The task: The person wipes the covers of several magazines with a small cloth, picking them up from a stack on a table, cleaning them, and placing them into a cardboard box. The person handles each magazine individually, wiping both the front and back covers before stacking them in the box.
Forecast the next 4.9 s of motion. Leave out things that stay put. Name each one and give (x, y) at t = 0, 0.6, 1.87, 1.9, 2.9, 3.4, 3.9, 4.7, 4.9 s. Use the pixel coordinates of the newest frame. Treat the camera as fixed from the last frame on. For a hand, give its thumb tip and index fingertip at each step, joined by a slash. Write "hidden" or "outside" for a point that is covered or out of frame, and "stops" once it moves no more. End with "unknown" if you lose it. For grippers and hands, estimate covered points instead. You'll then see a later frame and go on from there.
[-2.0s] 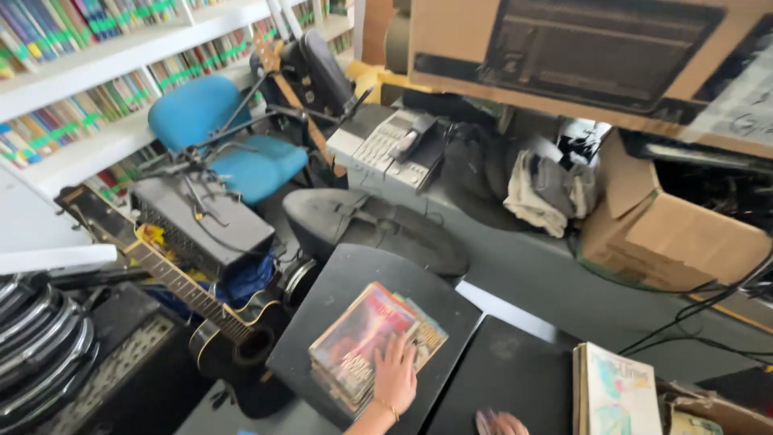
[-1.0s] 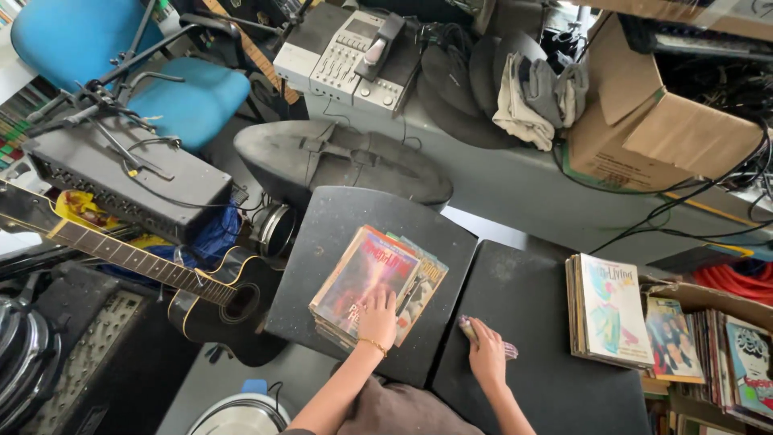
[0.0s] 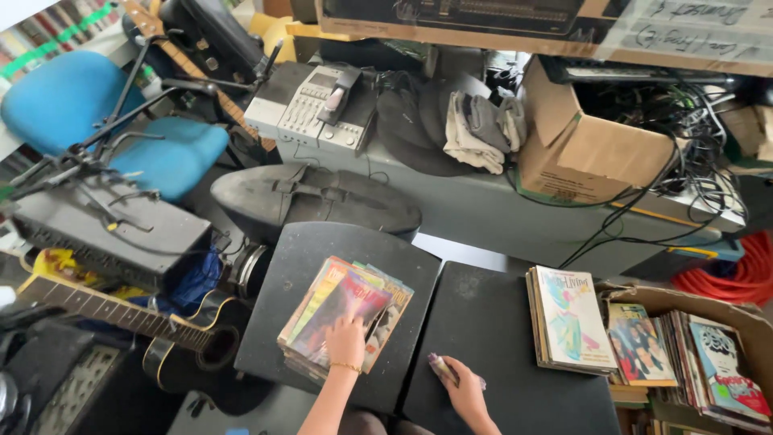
red and purple magazine: (343, 317) (455, 340) (455, 344) (454, 344) (456, 363) (451, 381) (466, 348) (436, 338) (436, 346)
small purple plaid cloth: (452, 371) (477, 384) (484, 304) (477, 304) (492, 325) (514, 385) (499, 352) (412, 315) (445, 304)
left hand: (362, 328)/(359, 328) (449, 350)/(450, 351) (429, 367)/(418, 333) (430, 367)/(418, 333) (434, 362)/(438, 344) (456, 359)/(486, 333) (448, 314)/(441, 315) (412, 370)/(412, 383) (412, 369)/(410, 382)
right hand: (443, 376)/(443, 359) (475, 378)/(479, 366) (473, 303)/(479, 284) (466, 306)/(472, 287) (493, 331)/(492, 304) (517, 377)/(514, 368) (498, 348)/(496, 337) (412, 328)/(411, 303) (441, 319)/(438, 295)

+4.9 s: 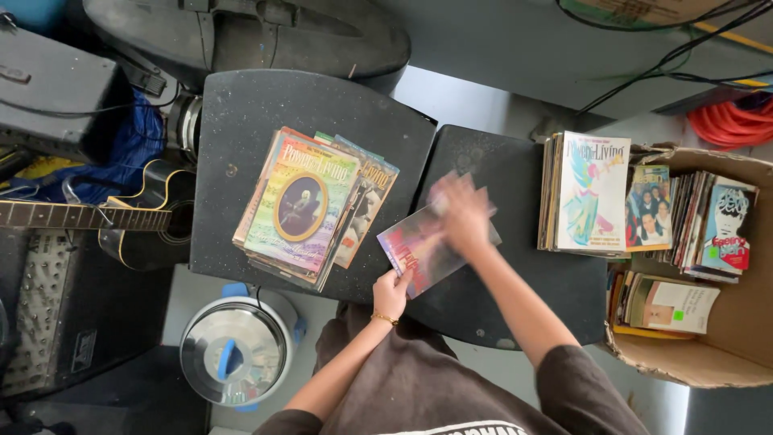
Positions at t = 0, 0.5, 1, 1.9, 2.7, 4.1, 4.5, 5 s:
red and purple magazine: (437, 243) (434, 241) (470, 244) (457, 238) (445, 241) (324, 227) (287, 207) (280, 190)
small purple plaid cloth: (449, 197) (490, 230) (568, 252) (422, 252) (502, 204) (398, 237) (337, 201) (376, 248)
stack of magazines: (298, 211) (298, 211) (298, 211) (298, 211) (298, 211) (298, 211) (273, 187) (254, 166)
left hand: (411, 270)/(409, 280) (405, 270)/(404, 274) (426, 278)/(440, 265) (432, 284)/(405, 247) (403, 254)/(398, 246) (277, 211)/(273, 206) (245, 184)/(250, 190) (227, 166)/(227, 163)
right hand: (444, 214)/(442, 187) (478, 234)/(471, 209) (565, 248)/(573, 233) (419, 265)/(415, 221) (492, 215)/(503, 190) (386, 228)/(397, 221) (307, 203)/(341, 198) (355, 248)/(342, 214)

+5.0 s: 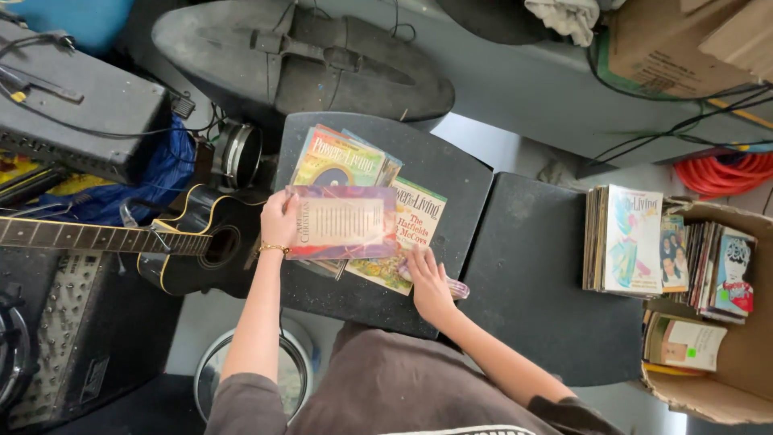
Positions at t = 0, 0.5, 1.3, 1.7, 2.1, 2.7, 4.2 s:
red and purple magazine: (342, 222) (327, 207) (431, 270) (428, 277) (417, 262) (429, 276) (483, 258)
small purple plaid cloth: (442, 283) (411, 239) (401, 298) (398, 263) (509, 243) (493, 298) hidden
cream Hatfields and McCoys magazine: (402, 236) (387, 219) (399, 224) stops
left hand: (296, 198)/(292, 194) (307, 192)/(310, 181) (386, 294)/(375, 279) (390, 293)/(375, 280) (384, 289)/(378, 285) (387, 288)/(372, 270) (442, 324)/(463, 307)
right hand: (420, 282)/(408, 249) (412, 247)/(400, 220) (402, 306)/(398, 286) (407, 268)/(392, 243) (500, 245)/(503, 236) (474, 289)/(476, 279) (521, 285)/(490, 265)

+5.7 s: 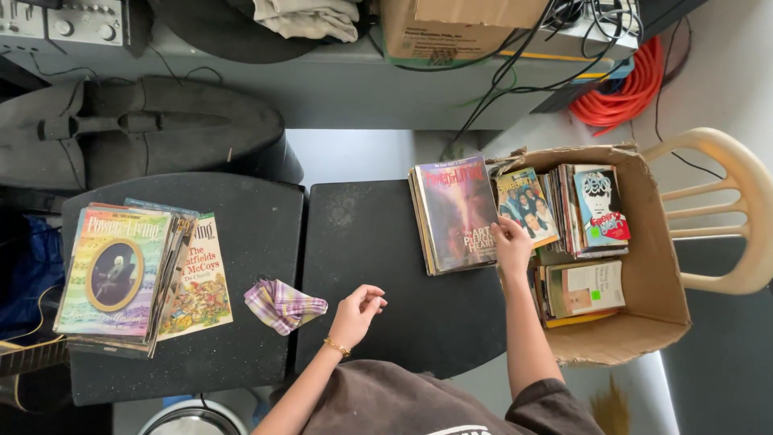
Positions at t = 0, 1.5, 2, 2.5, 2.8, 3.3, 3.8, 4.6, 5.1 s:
rainbow magazine with oval portrait and pink back: (114, 273) (114, 273) (114, 273) (114, 273) (148, 273) (225, 299) (241, 303) (239, 303) (280, 297)
small purple plaid cloth: (284, 304) (294, 289) (287, 297) (278, 281) (270, 291) (337, 272) (223, 289) (273, 298) (362, 287)
left hand: (377, 301)/(384, 296) (306, 326)/(307, 320) (282, 340)/(292, 318) (215, 304)/(197, 281) (207, 302)/(198, 283) (285, 328)/(278, 311) (262, 343)/(222, 317) (264, 344)/(222, 318) (309, 277)/(307, 232)
right hand: (493, 227)/(497, 221) (312, 301)/(315, 279) (312, 275)/(309, 269) (291, 292)/(286, 275) (277, 290)/(282, 271) (347, 255)/(352, 252) (237, 279)/(214, 264) (290, 297)/(265, 282) (367, 274)/(370, 267)

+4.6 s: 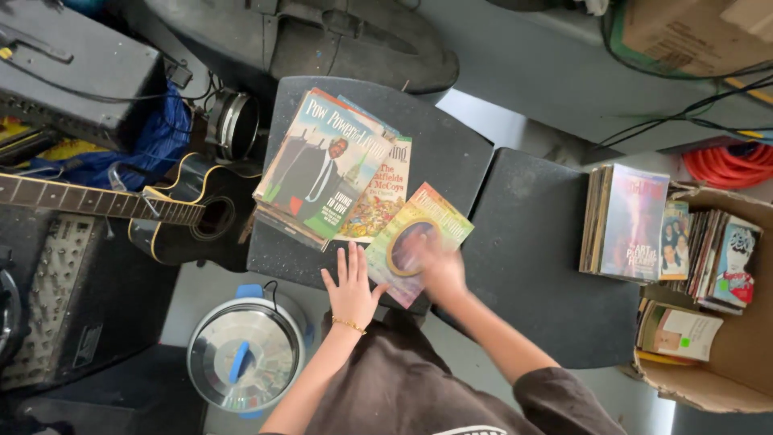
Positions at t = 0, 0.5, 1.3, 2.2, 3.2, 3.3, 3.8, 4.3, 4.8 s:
rainbow magazine with oval portrait and pink back: (414, 245) (424, 250) (433, 245) (430, 252) (401, 255) (402, 258) (400, 254) (404, 262) (414, 256)
small purple plaid cloth: (423, 250) (511, 272) (407, 251) (450, 257) (412, 178) (385, 215) (402, 263) (497, 250) (490, 232)
left hand: (389, 287)/(362, 249) (436, 239)/(450, 196) (391, 271)/(388, 275) (391, 274)/(388, 279) (384, 309)/(394, 297) (385, 307)/(395, 296) (388, 308)/(395, 295) (420, 217)/(433, 202) (379, 264)/(367, 256)
right hand: (427, 253)/(412, 231) (511, 259)/(507, 253) (408, 249)/(396, 232) (451, 258)/(438, 235) (410, 194)/(407, 167) (393, 224)/(381, 205) (416, 254)/(396, 238) (503, 238)/(503, 228) (474, 243)/(467, 229)

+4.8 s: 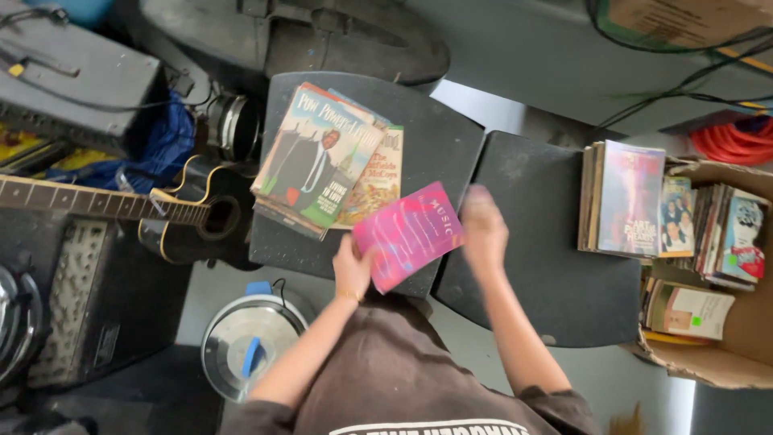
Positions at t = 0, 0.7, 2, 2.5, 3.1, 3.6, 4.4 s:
rainbow magazine with oval portrait and pink back: (408, 236) (401, 254) (325, 251) (349, 245) (531, 236) (626, 219) (626, 214)
small purple plaid cloth: (477, 203) (390, 253) (389, 179) (430, 93) (428, 159) stops
left hand: (376, 247)/(364, 240) (372, 280)/(367, 287) (318, 314)/(321, 283) (319, 279)/(312, 265) (519, 314)/(523, 312) (542, 308)/(543, 306) (534, 298)/(535, 297)
right hand: (465, 219)/(457, 206) (397, 252)/(382, 234) (402, 181)/(385, 162) (422, 101)/(429, 99) (550, 230)/(550, 213) (649, 216)/(664, 206) (637, 208)/(657, 199)

